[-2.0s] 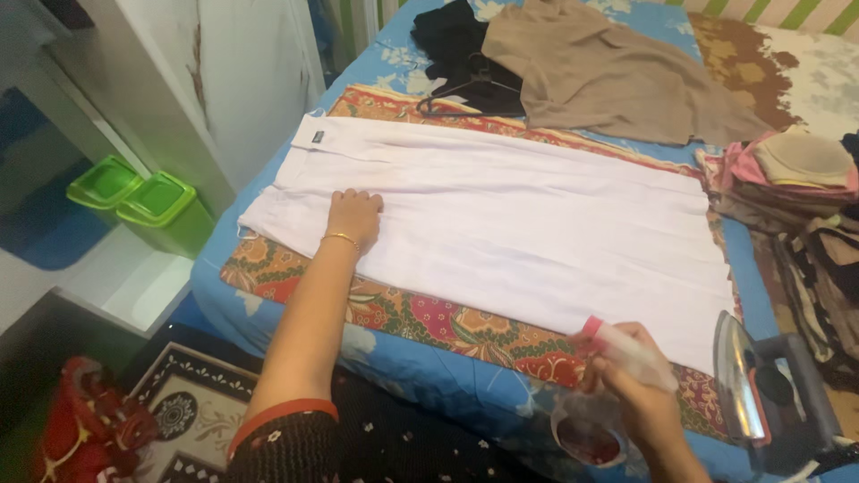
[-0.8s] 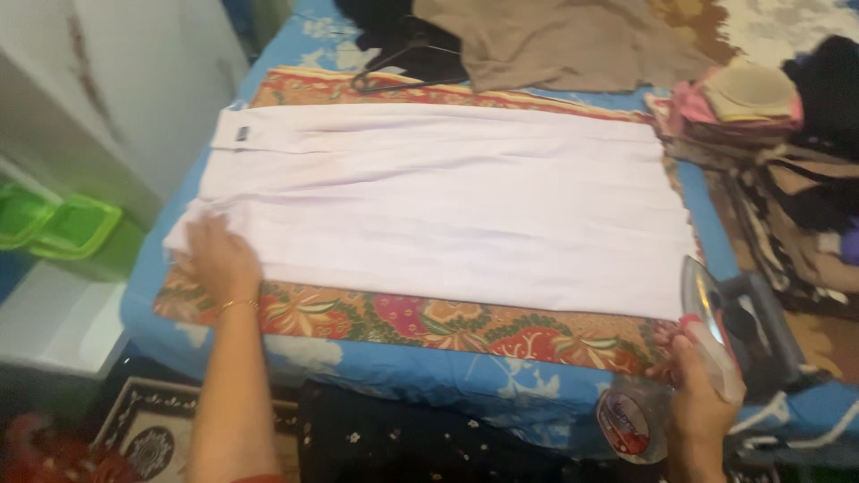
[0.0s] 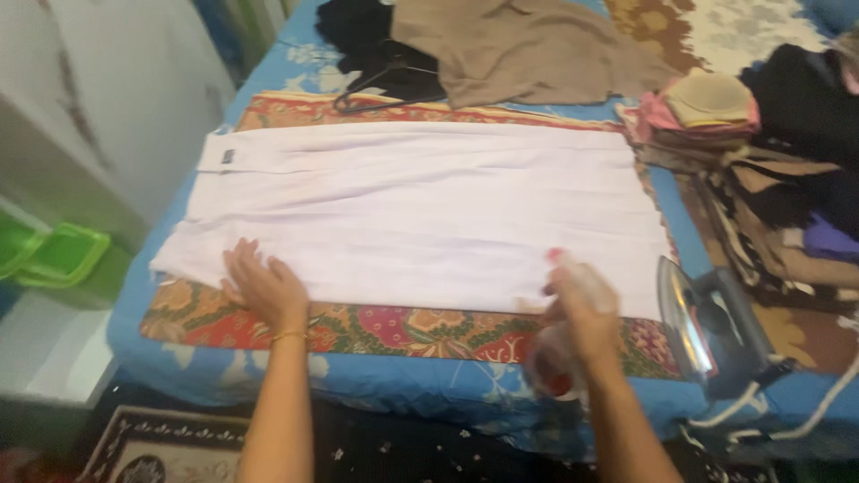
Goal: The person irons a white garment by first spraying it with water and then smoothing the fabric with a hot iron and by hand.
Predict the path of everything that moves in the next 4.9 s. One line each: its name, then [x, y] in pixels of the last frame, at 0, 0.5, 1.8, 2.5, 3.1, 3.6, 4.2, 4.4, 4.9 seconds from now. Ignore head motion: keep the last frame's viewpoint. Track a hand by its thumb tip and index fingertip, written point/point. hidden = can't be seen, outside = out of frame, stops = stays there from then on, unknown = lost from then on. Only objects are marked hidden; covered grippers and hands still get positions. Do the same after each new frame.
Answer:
clear spray bottle with pink nozzle: [566, 329] [661, 380] [591, 409] outside outside stops
metal clothes iron with dark handle: [709, 329] [709, 329] [709, 329] [709, 329] [714, 314] [764, 320] [676, 318] [669, 305] [680, 308]
left hand: [274, 258]/[253, 240] [272, 261]/[249, 245] [213, 282]/[203, 276] [343, 235]/[334, 226] [523, 292]/[523, 267] [554, 291]/[554, 258] [550, 286]/[552, 255] stops
right hand: [556, 270]/[551, 254] [660, 323]/[657, 304] [569, 358]/[554, 341] outside [727, 288]/[758, 277] [771, 294]/[795, 281] [667, 274]/[699, 279] [661, 265]/[697, 273] [673, 268]/[708, 279]

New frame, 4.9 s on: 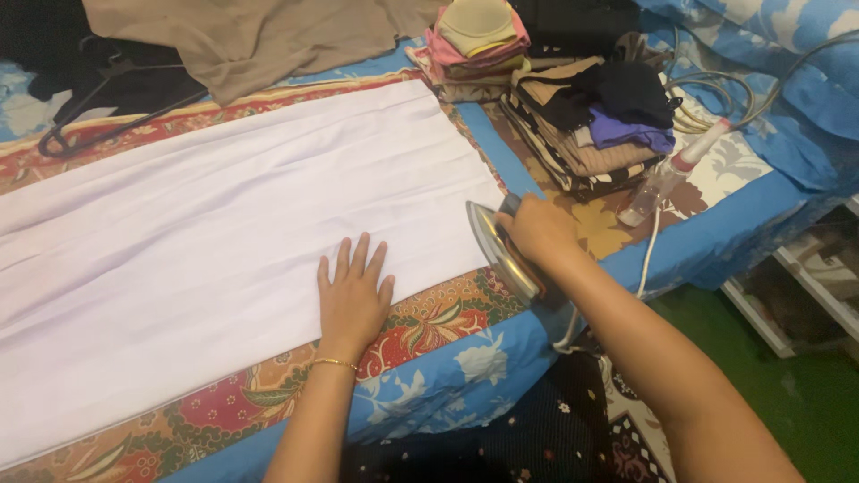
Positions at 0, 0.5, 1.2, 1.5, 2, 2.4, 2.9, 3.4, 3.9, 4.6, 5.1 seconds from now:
metal clothes iron with dark handle: [513, 251] [522, 253] [526, 245] [532, 248] [523, 240] [461, 268] [465, 262] [478, 255] [496, 247] [539, 240] [490, 247]
left hand: [390, 278]/[382, 244] [389, 278]/[381, 245] [389, 279]/[381, 246] [389, 280]/[380, 246] [381, 280]/[370, 246] [341, 288]/[325, 255] [330, 288]/[325, 254] [330, 288]/[325, 255] [330, 290]/[325, 256] [329, 291]/[325, 257] [329, 287]/[320, 252]
right hand: [496, 217]/[527, 214] [505, 221]/[536, 216] [513, 212]/[543, 207] [519, 215]/[546, 218] [506, 209]/[533, 202] [431, 243]/[465, 233] [435, 230]/[473, 228] [453, 224]/[486, 218] [471, 217]/[503, 207] [525, 203]/[559, 199] [469, 224]/[498, 210]

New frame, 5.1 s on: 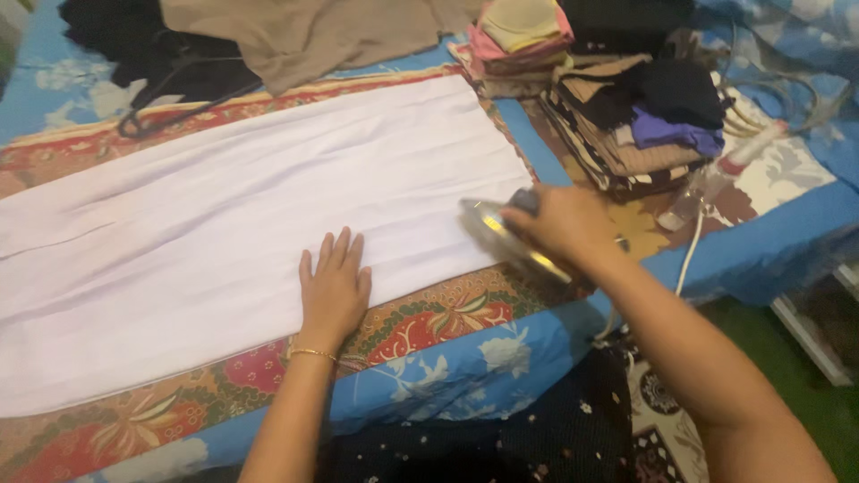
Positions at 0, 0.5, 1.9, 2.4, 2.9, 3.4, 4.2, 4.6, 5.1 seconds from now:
metal clothes iron with dark handle: [523, 240] [459, 256] [488, 270] stops
left hand: [364, 270]/[357, 236] [328, 278]/[311, 246] [204, 276]/[198, 282] [157, 271]/[144, 259] [388, 267]/[371, 235] [178, 292]/[134, 279] [206, 302]/[163, 276] [175, 301]/[130, 283] [416, 268]/[394, 233]
right hand: [503, 216]/[534, 203] [427, 229]/[463, 224] [464, 244]/[497, 235] stops

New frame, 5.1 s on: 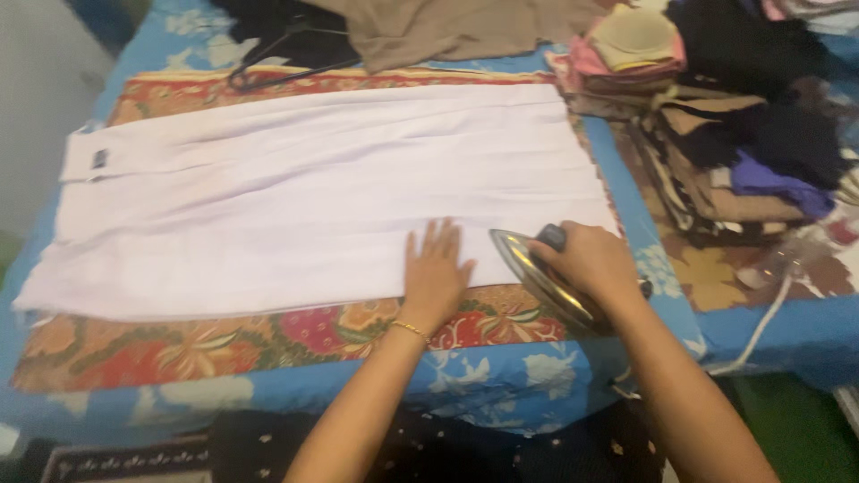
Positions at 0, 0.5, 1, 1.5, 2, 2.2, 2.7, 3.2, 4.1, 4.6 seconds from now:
metal clothes iron with dark handle: [549, 276] [536, 261] [541, 260] [610, 266] [647, 264] [624, 257] [507, 265] [514, 270] [516, 269] [480, 258]
left hand: [477, 263]/[464, 224] [466, 265]/[455, 229] [465, 264]/[455, 226] [465, 263]/[455, 225] [464, 264]/[452, 226] [442, 261]/[433, 225] [407, 259]/[399, 225] [407, 259]/[399, 226] [373, 218]/[365, 219] [319, 218]/[312, 223]
right hand: [531, 246]/[564, 246] [512, 224]/[549, 228] [519, 227]/[555, 229] [591, 229]/[622, 228] [633, 228]/[658, 231] [613, 223]/[633, 220] [483, 232]/[518, 235] [492, 241]/[526, 239] [494, 240]/[524, 240] [457, 238]/[487, 236]

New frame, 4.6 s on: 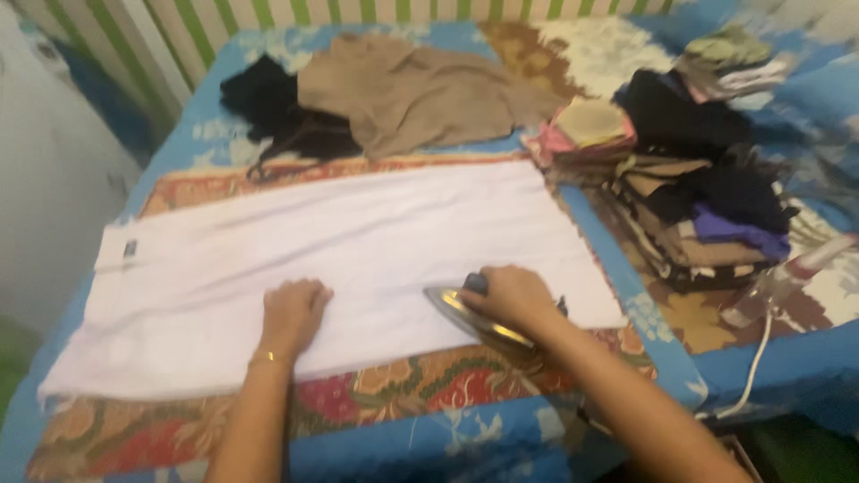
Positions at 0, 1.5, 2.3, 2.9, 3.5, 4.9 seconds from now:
metal clothes iron with dark handle: [482, 315] [487, 309] [553, 299] [551, 313] [620, 302] [605, 295]
left hand: [330, 291]/[323, 296] [366, 324]/[357, 296] stops
right hand: [459, 299]/[487, 295] [461, 286]/[491, 280] [540, 281]/[560, 271] [537, 303]/[555, 291] [601, 274]/[624, 268] [583, 271]/[609, 263]

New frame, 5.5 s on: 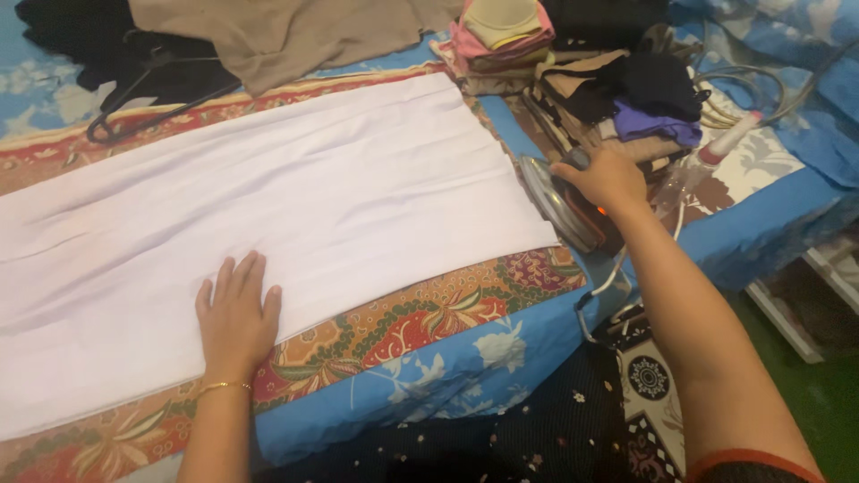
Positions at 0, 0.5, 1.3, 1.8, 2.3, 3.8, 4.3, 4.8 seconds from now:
metal clothes iron with dark handle: [569, 204] [609, 269] [669, 277] [593, 275] [612, 259] [594, 257] [558, 240] [556, 236]
left hand: [276, 289]/[259, 257] [284, 284]/[267, 251] [532, 238]/[528, 238] [523, 233]/[515, 229] [513, 256]/[507, 241] [523, 238]/[517, 235] [491, 250]/[488, 234] [322, 287]/[299, 256]
right hand: [552, 170]/[581, 163] [596, 240]/[617, 231] [674, 248]/[690, 251] [585, 248]/[611, 246] [607, 227]/[634, 221] [585, 224]/[621, 224] [544, 203]/[575, 204] [542, 204]/[570, 202]

